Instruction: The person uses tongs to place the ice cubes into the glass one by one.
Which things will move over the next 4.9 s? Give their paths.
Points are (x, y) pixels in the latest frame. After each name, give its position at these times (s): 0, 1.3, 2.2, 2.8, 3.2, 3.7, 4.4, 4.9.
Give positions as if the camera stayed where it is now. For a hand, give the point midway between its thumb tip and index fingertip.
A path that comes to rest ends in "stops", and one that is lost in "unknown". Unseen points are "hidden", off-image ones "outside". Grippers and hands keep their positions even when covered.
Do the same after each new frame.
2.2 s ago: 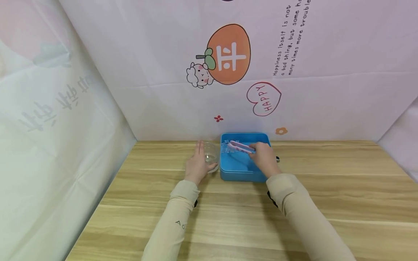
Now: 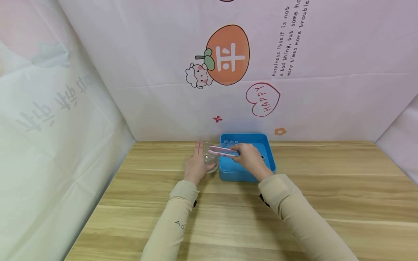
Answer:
pink and blue tongs: (224, 152) (241, 143) (245, 153) (242, 155) (242, 155) (246, 152) (246, 145) (235, 143)
clear ice cube: hidden hidden (231, 151) (231, 153) (232, 153) (234, 148) (234, 140) (222, 139)
right hand: (235, 154) (250, 146) (255, 155) (252, 157) (253, 157) (256, 155) (256, 148) (245, 147)

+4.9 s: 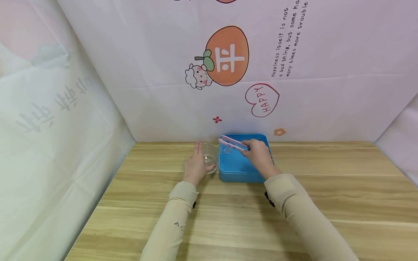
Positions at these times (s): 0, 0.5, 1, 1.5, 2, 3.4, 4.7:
pink and blue tongs: (234, 144) (225, 147) (223, 151) (222, 152) (223, 151) (237, 153) (241, 156)
clear ice cube: (221, 139) (211, 144) (209, 148) (209, 149) hidden hidden hidden
right hand: (245, 147) (236, 152) (233, 154) (233, 155) (234, 154) (247, 156) (251, 158)

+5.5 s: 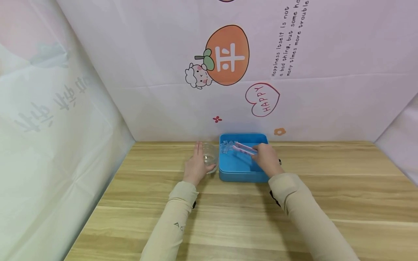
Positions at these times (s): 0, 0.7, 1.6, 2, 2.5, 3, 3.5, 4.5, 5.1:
pink and blue tongs: (246, 149) (232, 145) (224, 152) (224, 151) (226, 147) (237, 143) (246, 148) (242, 151) (241, 152)
clear ice cube: (234, 145) (219, 141) (210, 150) hidden hidden hidden hidden hidden hidden
right hand: (256, 153) (243, 149) (234, 155) (234, 154) (236, 150) (247, 147) (256, 151) (252, 153) (252, 154)

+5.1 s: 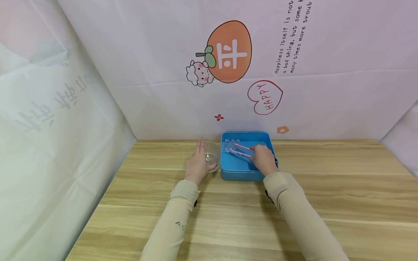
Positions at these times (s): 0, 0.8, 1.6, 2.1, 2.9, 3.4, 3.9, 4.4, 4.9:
pink and blue tongs: (243, 151) (249, 150) (243, 152) (245, 152) (247, 142) (232, 143) (225, 149) (224, 150) (225, 146)
clear ice cube: (233, 147) (233, 147) (233, 147) (234, 149) (234, 138) (219, 139) (211, 146) (210, 148) hidden
right hand: (254, 153) (259, 153) (254, 154) (256, 154) (257, 145) (243, 147) (235, 153) (234, 154) (235, 150)

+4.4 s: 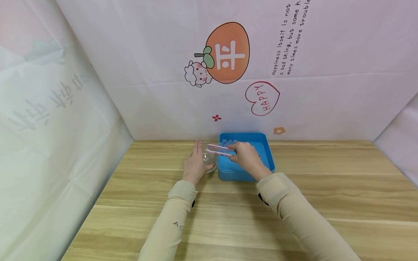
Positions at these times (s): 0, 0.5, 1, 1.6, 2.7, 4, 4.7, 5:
pink and blue tongs: (221, 150) (222, 146) (236, 139) (245, 148) (244, 154) (236, 144) (223, 151) (223, 152)
clear ice cube: (237, 149) (237, 149) (237, 149) (237, 149) (235, 150) (224, 140) (210, 149) (209, 149)
right hand: (232, 154) (233, 150) (246, 143) (255, 151) (254, 156) (246, 148) (233, 155) (233, 155)

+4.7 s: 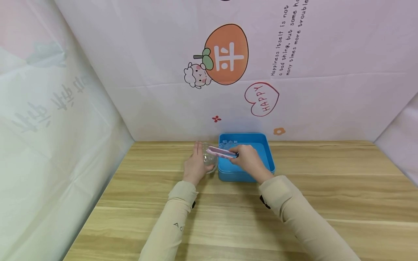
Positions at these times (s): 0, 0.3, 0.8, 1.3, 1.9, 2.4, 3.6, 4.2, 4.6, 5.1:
pink and blue tongs: (223, 152) (223, 152) (224, 147) (234, 146) (237, 154) (233, 156) (242, 149) (239, 142) (228, 147) (223, 152)
clear ice cube: (224, 151) (224, 151) (224, 151) (224, 151) (224, 151) (224, 151) (231, 144) (227, 136) (215, 142) (210, 150)
right hand: (233, 156) (233, 156) (235, 151) (244, 150) (247, 157) (244, 158) (252, 152) (249, 146) (239, 150) (234, 155)

